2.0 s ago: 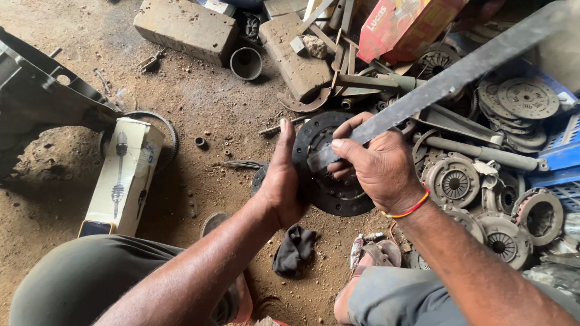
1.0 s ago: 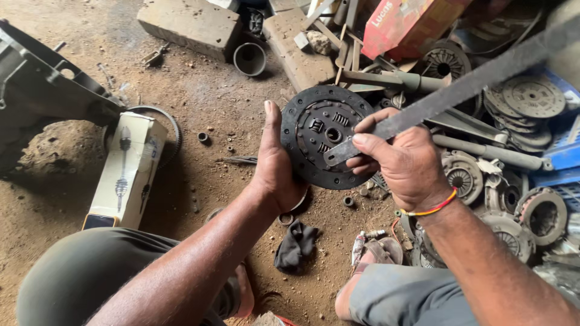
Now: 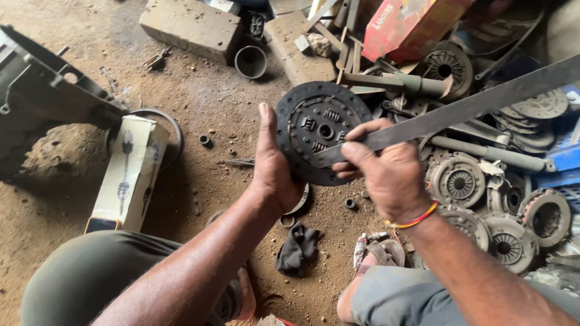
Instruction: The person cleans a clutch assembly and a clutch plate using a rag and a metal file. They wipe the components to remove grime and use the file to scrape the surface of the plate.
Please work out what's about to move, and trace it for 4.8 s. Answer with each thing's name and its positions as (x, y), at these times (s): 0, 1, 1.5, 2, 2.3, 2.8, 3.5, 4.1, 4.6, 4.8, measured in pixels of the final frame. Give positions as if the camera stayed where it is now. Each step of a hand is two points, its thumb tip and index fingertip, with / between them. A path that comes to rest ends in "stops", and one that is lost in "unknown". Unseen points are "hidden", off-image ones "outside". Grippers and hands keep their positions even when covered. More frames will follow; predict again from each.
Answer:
black clutch plate: (324, 133) (352, 165) (351, 171) (350, 171) (351, 169) (353, 174) (344, 162) (335, 150) (335, 154) (339, 155)
long flat metal file: (449, 115) (490, 99) (462, 95) (471, 87) (478, 96) (466, 102) (487, 94) (541, 75) (483, 74) (494, 70)
left hand: (256, 107)/(306, 105) (290, 128)/(339, 138) (298, 135)/(342, 144) (300, 138)/(342, 146) (301, 140)/(338, 145) (305, 142)/(339, 147) (293, 133)/(330, 134) (275, 118)/(319, 120) (280, 112)/(325, 120) (282, 113)/(327, 122)
right hand: (348, 143)/(350, 135) (387, 118)/(396, 106) (362, 126)/(369, 115) (368, 125)/(373, 114) (386, 122)/(391, 114) (378, 128)/(384, 115) (395, 117)/(401, 108) (416, 106)/(418, 95) (394, 133)/(389, 128) (397, 124)/(394, 119)

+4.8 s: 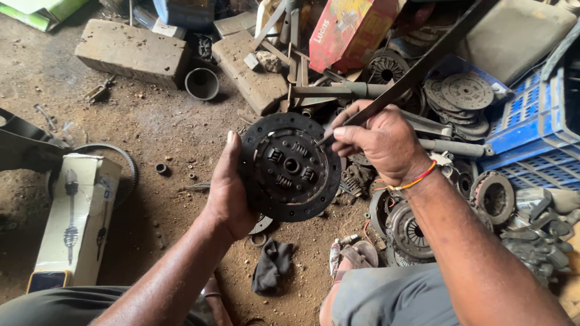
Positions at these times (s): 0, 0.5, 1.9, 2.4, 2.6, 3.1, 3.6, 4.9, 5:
black clutch plate: (290, 167) (279, 155) (274, 154) (270, 150) (267, 143) (274, 156) (276, 157) (290, 168) (294, 166)
long flat metal file: (412, 75) (393, 80) (373, 98) (406, 81) (353, 109) (304, 120) (227, 128) (311, 120) (290, 107)
left hand: (228, 133)/(276, 137) (212, 127)/(262, 124) (209, 130)/(259, 124) (202, 131)/(251, 123) (200, 127)/(248, 117) (213, 138)/(255, 135) (216, 137)/(268, 136) (279, 193)/(292, 145) (277, 193)/(294, 148)
right hand: (340, 131)/(337, 127) (331, 139)/(330, 135) (309, 159)/(308, 153) (333, 129)/(330, 127) (310, 167)/(307, 163) (316, 166)/(313, 137) (288, 175)/(276, 155) (348, 138)/(342, 130) (344, 148)/(336, 139)

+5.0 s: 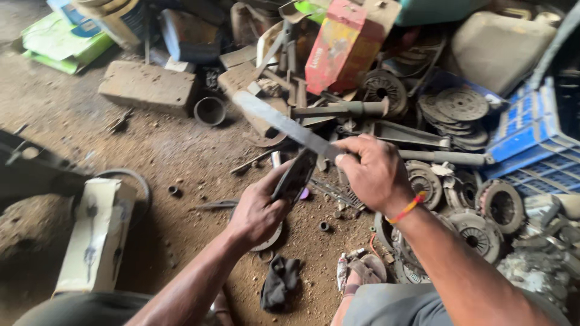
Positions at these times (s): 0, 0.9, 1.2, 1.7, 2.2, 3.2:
black clutch plate: (295, 179) (224, 151) (243, 152) (251, 159) (283, 178) (256, 198)
long flat metal file: (290, 128) (324, 212) (339, 227) (339, 227) (339, 227) hidden
dark rag: (280, 283) (280, 283) (280, 283) (298, 224) (332, 154) (255, 166)
left hand: (280, 204)/(294, 164) (194, 139)/(210, 133) (198, 133)/(219, 122) (198, 131)/(202, 128) (240, 156)/(271, 152) (213, 169)/(252, 170)
right hand: (338, 160)/(332, 153) (318, 244)/(310, 235) (298, 314)/(290, 308) (303, 213)/(304, 209) (337, 145)/(330, 138) (255, 197)/(238, 179)

